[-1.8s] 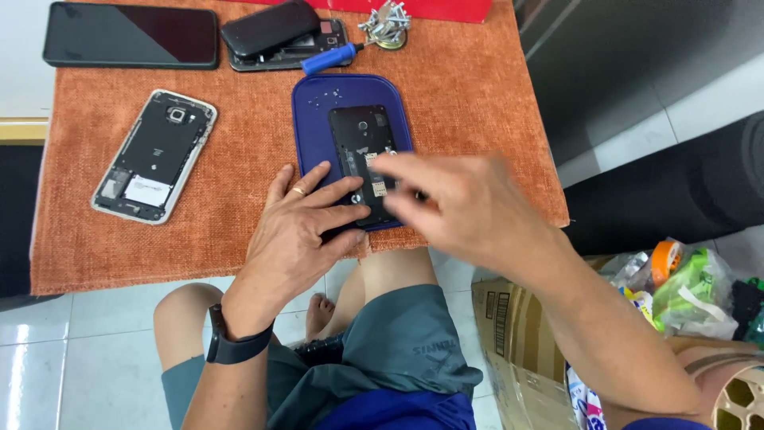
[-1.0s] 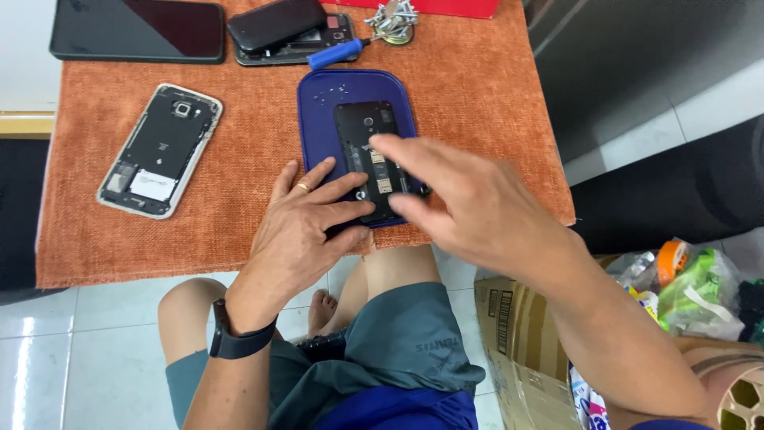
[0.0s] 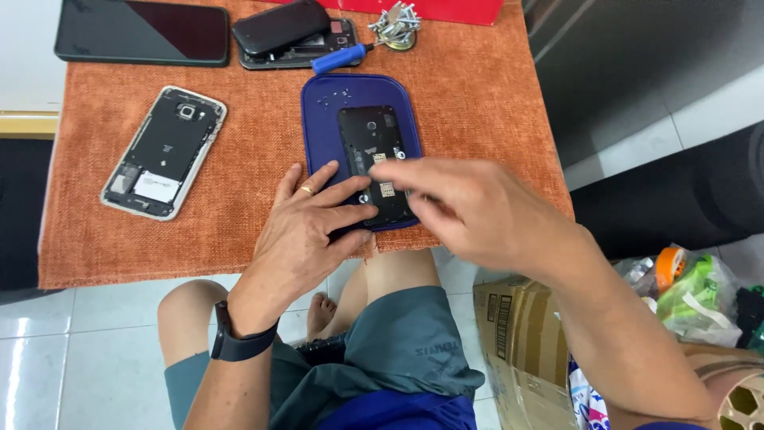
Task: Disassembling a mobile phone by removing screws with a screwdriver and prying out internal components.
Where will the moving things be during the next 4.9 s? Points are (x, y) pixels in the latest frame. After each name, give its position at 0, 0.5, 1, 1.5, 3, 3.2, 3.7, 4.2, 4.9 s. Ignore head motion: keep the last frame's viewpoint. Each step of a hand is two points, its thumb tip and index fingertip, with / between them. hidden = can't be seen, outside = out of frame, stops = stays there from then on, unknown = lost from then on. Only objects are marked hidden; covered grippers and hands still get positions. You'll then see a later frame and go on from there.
black precision screwdriver: (429, 197) (434, 195) (433, 201) (443, 191) (447, 193) (429, 199) (435, 196) (448, 191) (439, 199)
right hand: (414, 197)/(381, 166) (419, 204)/(388, 163) (424, 200)/(390, 172) (417, 194)/(388, 156) (415, 187)/(408, 154) (418, 204)/(380, 161) (416, 193)/(395, 161) (417, 208)/(406, 196) (411, 203)/(384, 162)

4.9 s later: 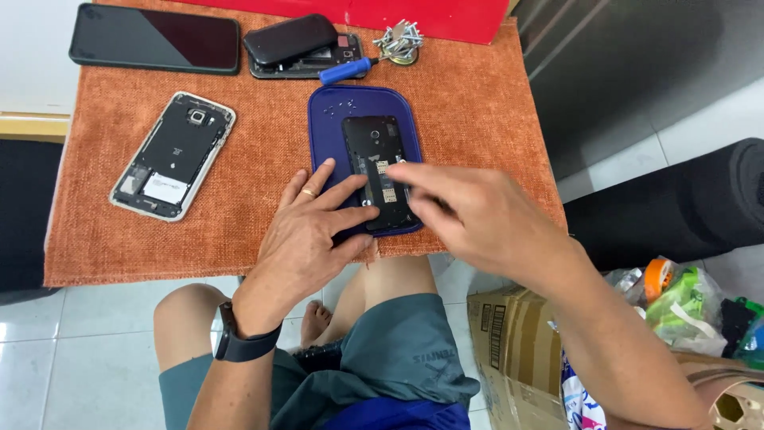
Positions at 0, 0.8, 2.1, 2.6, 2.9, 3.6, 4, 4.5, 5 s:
black precision screwdriver: (442, 204) (441, 211) (440, 197) (448, 193) (446, 197) (444, 192) (435, 205) (454, 185) (446, 196)
left hand: (365, 237)/(379, 215) (365, 238)/(379, 216) (365, 236)/(377, 215) (365, 235)/(377, 214) (365, 235)/(378, 215) (364, 236)/(377, 213) (367, 240)/(380, 218) (366, 232)/(378, 224) (379, 250)/(377, 204)
right hand: (414, 207)/(390, 168) (420, 211)/(380, 196) (420, 206)/(394, 167) (416, 200)/(404, 162) (417, 207)/(399, 174) (419, 193)/(395, 154) (423, 208)/(382, 168) (422, 193)/(400, 156) (422, 203)/(392, 163)

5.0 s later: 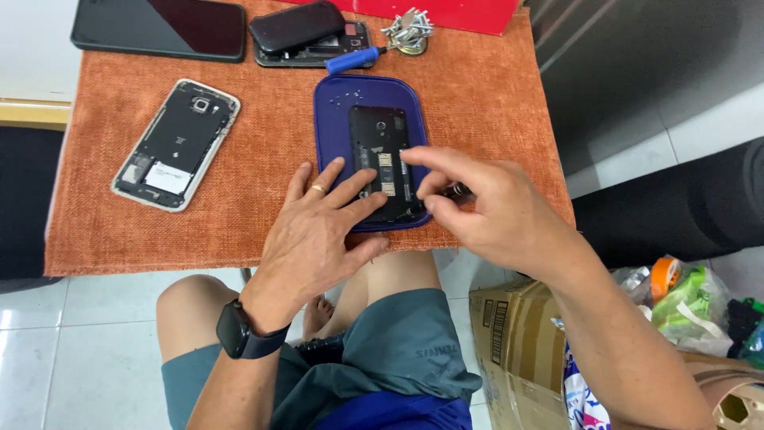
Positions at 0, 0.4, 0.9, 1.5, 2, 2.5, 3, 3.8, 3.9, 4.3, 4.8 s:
black precision screwdriver: (456, 190) (451, 192) (447, 198) (431, 200) (438, 198) (425, 216) (439, 204) (428, 191) (431, 190) stops
right hand: (431, 197)/(400, 155) (429, 203)/(401, 150) (427, 201)/(397, 156) (417, 197)/(385, 158) (412, 210)/(383, 170) (417, 216)/(380, 191) (410, 208)/(380, 157) (408, 194)/(391, 141) (406, 191)/(392, 148) (408, 190)/(398, 137) (408, 203)/(391, 153)

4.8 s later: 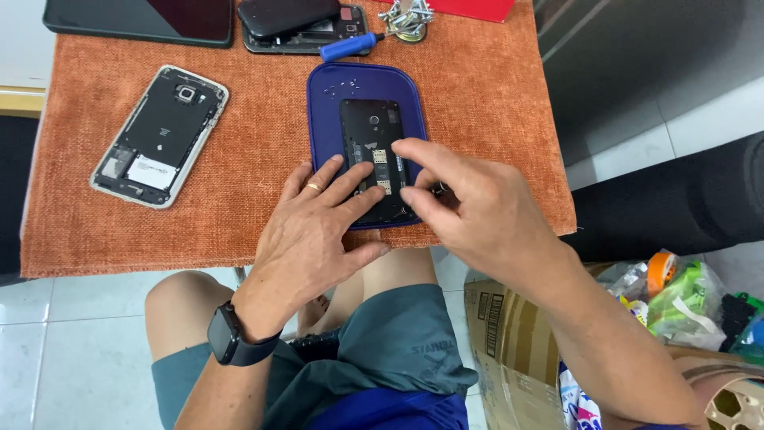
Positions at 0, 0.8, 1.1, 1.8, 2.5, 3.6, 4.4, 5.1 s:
black precision screwdriver: (438, 190) (430, 192) (437, 189) (445, 191) (426, 54) (502, 196) (457, 209) hidden
right hand: (410, 200)/(393, 147) (417, 203)/(391, 138) (415, 202)/(395, 135) (429, 193)/(404, 144) (421, 42)/outside (530, 165)/(532, 139) (475, 186)/(473, 162) (442, 192)/(427, 170)

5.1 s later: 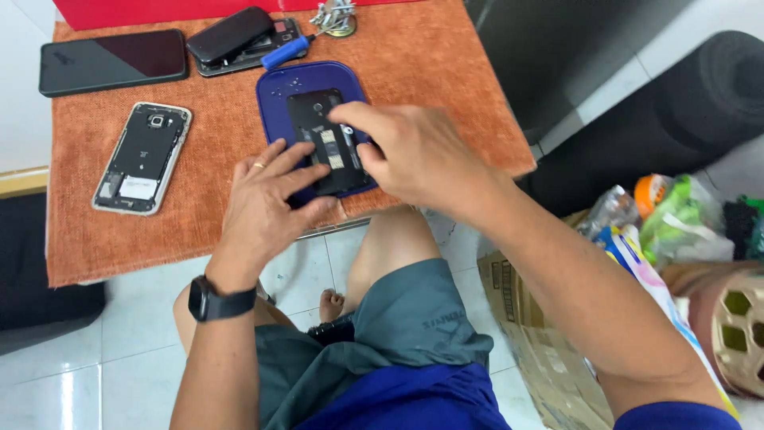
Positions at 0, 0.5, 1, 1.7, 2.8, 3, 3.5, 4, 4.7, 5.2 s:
left hand: (331, 205)/(328, 172) (336, 199)/(327, 169) (343, 200)/(319, 157) (341, 197)/(319, 161) (341, 201)/(318, 164) (340, 200)/(318, 163) (344, 206)/(326, 166) (337, 205)/(326, 169) (336, 203)/(327, 169) (337, 207)/(330, 175)
right hand: (363, 138)/(347, 122) (358, 141)/(342, 127) (363, 140)/(342, 121) (360, 139)/(342, 132) (360, 142)/(332, 127) (370, 145)/(332, 127) (365, 143)/(348, 140) (374, 143)/(348, 135) (374, 156)/(342, 148) (367, 144)/(349, 138)

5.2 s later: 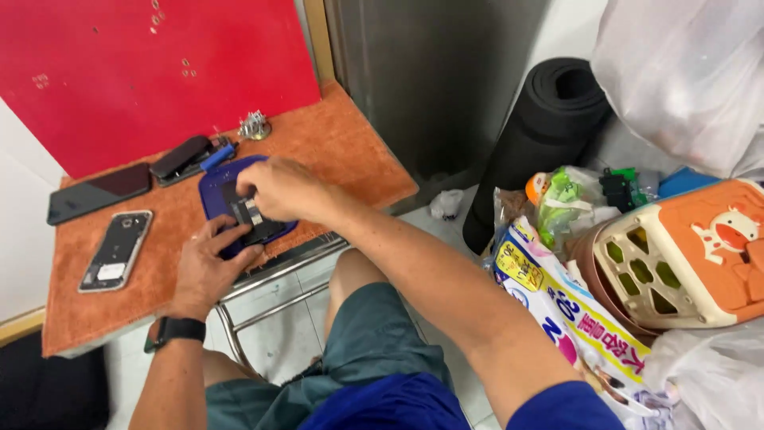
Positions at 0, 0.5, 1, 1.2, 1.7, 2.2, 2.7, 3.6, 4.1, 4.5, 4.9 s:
right hand: (252, 194)/(243, 194) (259, 192)/(242, 188) (261, 185)/(234, 179) (258, 186)/(244, 178) (255, 188)/(236, 178) (250, 196)/(223, 186) (255, 189)/(250, 182) (252, 191)/(235, 180) (254, 186)/(234, 182) (256, 191)/(231, 184) (252, 193)/(233, 190)

